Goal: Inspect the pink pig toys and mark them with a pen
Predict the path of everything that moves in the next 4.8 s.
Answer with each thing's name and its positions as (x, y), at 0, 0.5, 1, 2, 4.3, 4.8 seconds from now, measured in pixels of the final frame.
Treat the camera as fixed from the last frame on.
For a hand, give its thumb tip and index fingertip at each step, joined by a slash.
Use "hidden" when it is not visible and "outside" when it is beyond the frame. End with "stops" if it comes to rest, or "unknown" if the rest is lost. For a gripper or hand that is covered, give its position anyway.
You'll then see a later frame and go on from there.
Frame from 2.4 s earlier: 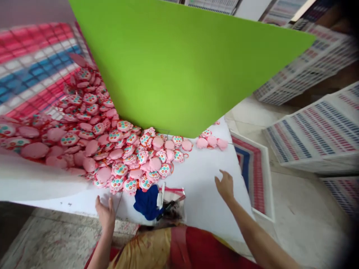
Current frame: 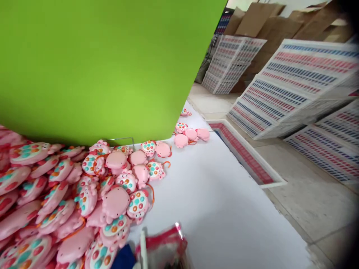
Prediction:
blue cloth: (123, 259) (123, 259) (123, 259) outside outside outside

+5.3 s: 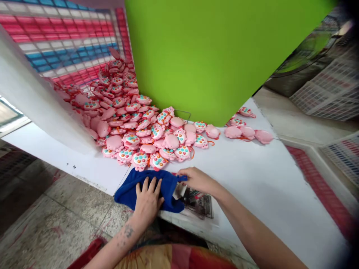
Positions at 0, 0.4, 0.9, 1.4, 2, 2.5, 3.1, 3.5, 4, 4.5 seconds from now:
pink pig toy: (201, 141) (200, 141) (218, 148) (199, 154) (200, 153) (199, 153) (220, 154) (234, 152) stops
pink pig toy: (190, 137) (190, 137) (190, 137) (190, 137) (190, 137) (190, 137) (190, 137) (191, 136) (197, 152) (202, 158)
left hand: (163, 195)/(162, 179) (183, 170)/(190, 169) (200, 155)/(202, 157) (187, 146)/(201, 154) (199, 159)/(194, 141) (203, 162)/(189, 140) (196, 152)/(192, 145) (194, 149)/(194, 150) (192, 145)/(194, 144) (202, 156)/(198, 143)
right hand: (182, 173)/(179, 177) (197, 147)/(199, 135) (226, 146)/(214, 145) (206, 157)/(198, 150) (212, 150)/(207, 146) (215, 152)/(203, 148) (221, 150)/(225, 143) (190, 138)/(193, 132) (206, 161)/(205, 148) (207, 156)/(204, 153)

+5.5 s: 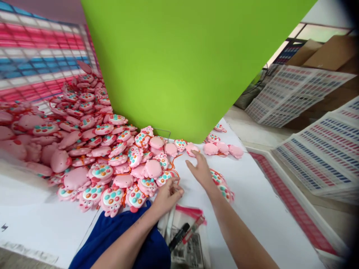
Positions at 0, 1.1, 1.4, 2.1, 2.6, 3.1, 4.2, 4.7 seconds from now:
pink pig toy: (171, 149) (183, 187) (184, 190) (184, 189) (187, 179) (173, 218) (171, 220) (171, 220)
red pen: (193, 229) (193, 229) (193, 229) (193, 229) (194, 235) (193, 235) (197, 219) (199, 220)
left hand: (183, 191)/(181, 180) (176, 181)/(180, 174) (174, 180)/(181, 177) (182, 186)/(182, 178) (192, 189)/(184, 171) (167, 204)/(172, 208) (164, 204)/(168, 211) (164, 204)/(168, 210)
right hand: (188, 161)/(191, 151) (192, 192)/(193, 173) (185, 187)/(187, 177) (205, 199)/(202, 196) (193, 237)/(189, 236) (193, 245)/(192, 245) (186, 223)/(179, 221) (187, 224)/(177, 223)

